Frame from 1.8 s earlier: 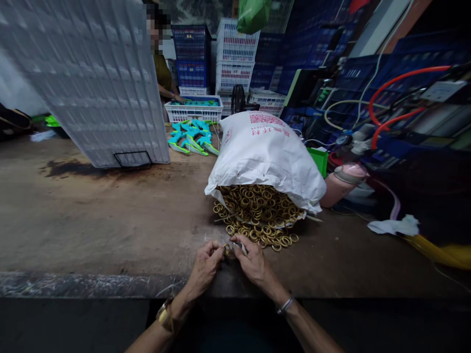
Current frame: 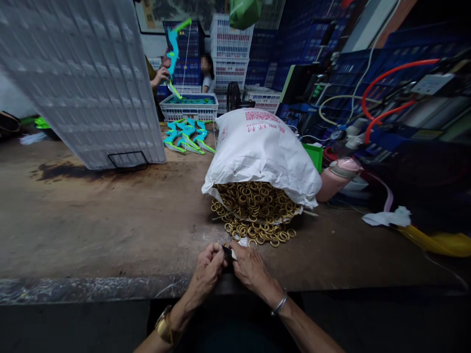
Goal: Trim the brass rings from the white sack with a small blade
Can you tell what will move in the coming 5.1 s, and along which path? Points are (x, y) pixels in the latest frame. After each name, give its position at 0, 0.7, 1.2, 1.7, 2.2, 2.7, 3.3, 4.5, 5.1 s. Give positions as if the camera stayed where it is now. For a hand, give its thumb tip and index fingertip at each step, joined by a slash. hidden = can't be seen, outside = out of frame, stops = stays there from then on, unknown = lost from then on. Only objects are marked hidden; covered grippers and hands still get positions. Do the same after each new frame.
small blade with white handle: (231, 253) (230, 246) (231, 244) (233, 251) (235, 246) (227, 258) (233, 246) (244, 242) (243, 242)
brass ring: hidden hidden (218, 250) (220, 249) (222, 256) (219, 254) (223, 262) hidden hidden
left hand: (225, 249)/(223, 258) (222, 254)/(219, 262) (214, 247)/(217, 260) (217, 249)/(216, 252) (222, 253)/(220, 257) (221, 251)/(218, 258) (223, 258)/(218, 265) (226, 252)/(225, 247) (228, 256)/(229, 260)
right hand: (239, 260)/(229, 253) (239, 254)/(232, 248) (217, 247)/(219, 259) (222, 248)/(225, 257) (223, 246)/(226, 254) (234, 266)/(224, 263) (239, 254)/(234, 248) (234, 244)/(235, 249) (232, 242)/(232, 254)

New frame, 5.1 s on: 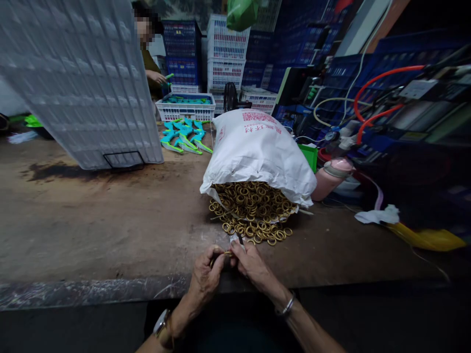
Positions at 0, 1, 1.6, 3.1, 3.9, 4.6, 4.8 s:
small blade with white handle: (241, 241) (234, 257) (251, 248) (235, 255) (227, 258) (226, 233) (228, 237)
left hand: (227, 255)/(228, 259) (228, 249)/(226, 259) (228, 257)/(230, 270) (223, 260)/(223, 271) (222, 261)/(218, 273) (206, 256)/(210, 257) (206, 254)/(206, 261)
right hand: (231, 241)/(230, 253) (241, 265)/(231, 259) (254, 252)/(247, 244) (225, 253)/(228, 259) (235, 265)/(227, 261) (231, 234)/(228, 229) (229, 239)/(226, 234)

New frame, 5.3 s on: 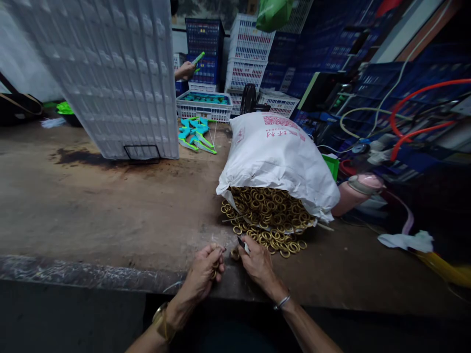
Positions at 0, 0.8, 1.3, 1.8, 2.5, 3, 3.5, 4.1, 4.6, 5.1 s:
small blade with white handle: (244, 245) (238, 258) (246, 256) (246, 251) (236, 263) (262, 253) (253, 250) (244, 249) (242, 256) (235, 264)
handful of brass rings: (215, 272) hidden hidden (224, 281) (220, 282) (218, 282) (216, 275) (212, 267) (217, 282) hidden
brass ring: (235, 254) (222, 256) (232, 258) (233, 259) (229, 260) (228, 260) hidden hidden hidden hidden
brass ring: hidden hidden hidden hidden (252, 250) (252, 250) (242, 252) (229, 256) (228, 259) (226, 260)
left hand: (224, 248)/(224, 251) (223, 253)/(221, 253) (234, 257)/(231, 268) (232, 257)/(232, 266) (231, 258)/(225, 267) (224, 257)/(223, 270) (222, 255)/(224, 257) (227, 254)/(227, 264) (227, 257)/(226, 267) (229, 255)/(225, 263)
right hand: (241, 248)/(237, 244) (238, 261)/(238, 255) (236, 255)/(238, 260) (236, 250)/(236, 258) (244, 271)/(231, 264) (262, 256)/(256, 252) (253, 253)/(254, 247) (230, 253)/(234, 255) (230, 253)/(233, 261) (239, 272)/(230, 268)

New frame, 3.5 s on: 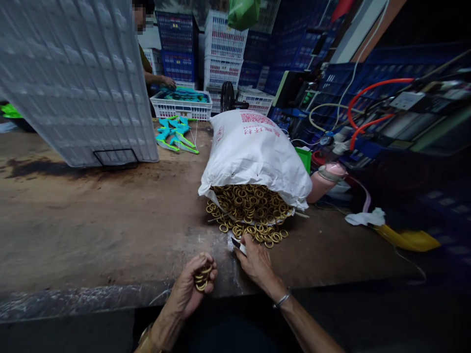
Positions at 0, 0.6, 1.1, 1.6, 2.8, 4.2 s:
small blade with white handle: (239, 246) (229, 246) (228, 254) (222, 262) (224, 246) (224, 250)
handful of brass rings: (202, 277) (198, 270) (204, 284) hidden (194, 284) hidden
brass ring: (229, 250) (215, 255) (215, 259) (213, 260) (202, 265) hidden
brass ring: hidden hidden hidden hidden (223, 240) (212, 257)
right hand: (240, 248)/(240, 243) (215, 253)/(220, 255) (216, 253)/(220, 260) (227, 270)/(218, 267) (230, 247)/(223, 244) (214, 249)/(216, 258)

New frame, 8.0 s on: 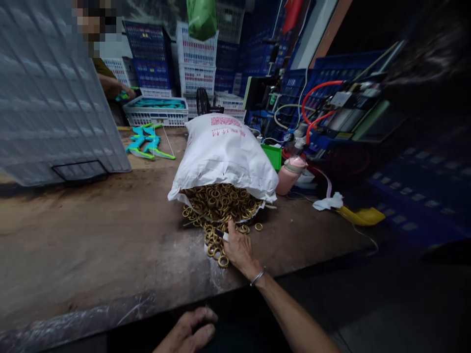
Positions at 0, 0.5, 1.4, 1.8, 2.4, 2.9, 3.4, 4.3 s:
small blade with white handle: (225, 237) (243, 233) (253, 229) (241, 231) (222, 235) (211, 235) (244, 243) (234, 251)
loose pile of brass rings: (219, 241) (220, 241) (219, 243) (219, 243) (211, 248) (205, 251) (202, 246) (197, 243)
left hand: (215, 326)/(218, 324) (237, 293)/(242, 283) (183, 210)/(184, 207) (191, 211)/(194, 211) (192, 225)/(197, 217) (184, 242)/(187, 231) (225, 292)/(231, 272) (221, 272)/(225, 255)
right hand: (228, 239)/(230, 220) (247, 235)/(240, 229) (255, 232)/(250, 224) (248, 235)/(238, 223) (229, 236)/(217, 224) (217, 238)/(205, 225) (238, 244)/(232, 240) (225, 252)/(221, 250)

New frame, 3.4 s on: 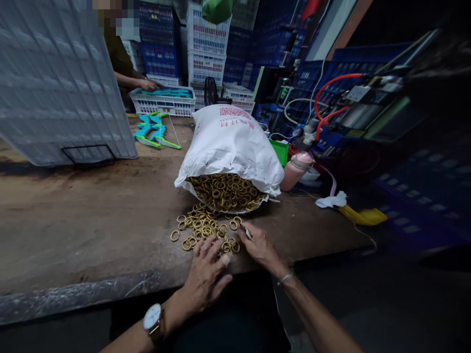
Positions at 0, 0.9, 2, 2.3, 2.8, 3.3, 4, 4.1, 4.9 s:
small blade with white handle: (246, 231) (236, 237) (230, 238) (228, 247) (220, 253) (220, 254) (243, 229) (240, 228) (226, 241)
brass ring: hidden (224, 244) (216, 250) (215, 248) (211, 250) (211, 250) (214, 257) (214, 258) (200, 268)
left hand: (225, 274)/(232, 256) (223, 255)/(227, 240) (216, 251)/(216, 258) (212, 248)/(213, 253) (211, 250)/(211, 257) (212, 251)/(211, 258) (215, 256)/(220, 266) (214, 253)/(216, 262) (209, 246)/(209, 246)
right hand: (240, 232)/(235, 228) (228, 238)/(223, 236) (215, 238)/(217, 248) (220, 247)/(216, 250) (226, 259)/(214, 255) (225, 259)/(214, 257) (244, 234)/(238, 230) (239, 230)/(238, 228) (225, 242)/(220, 239)

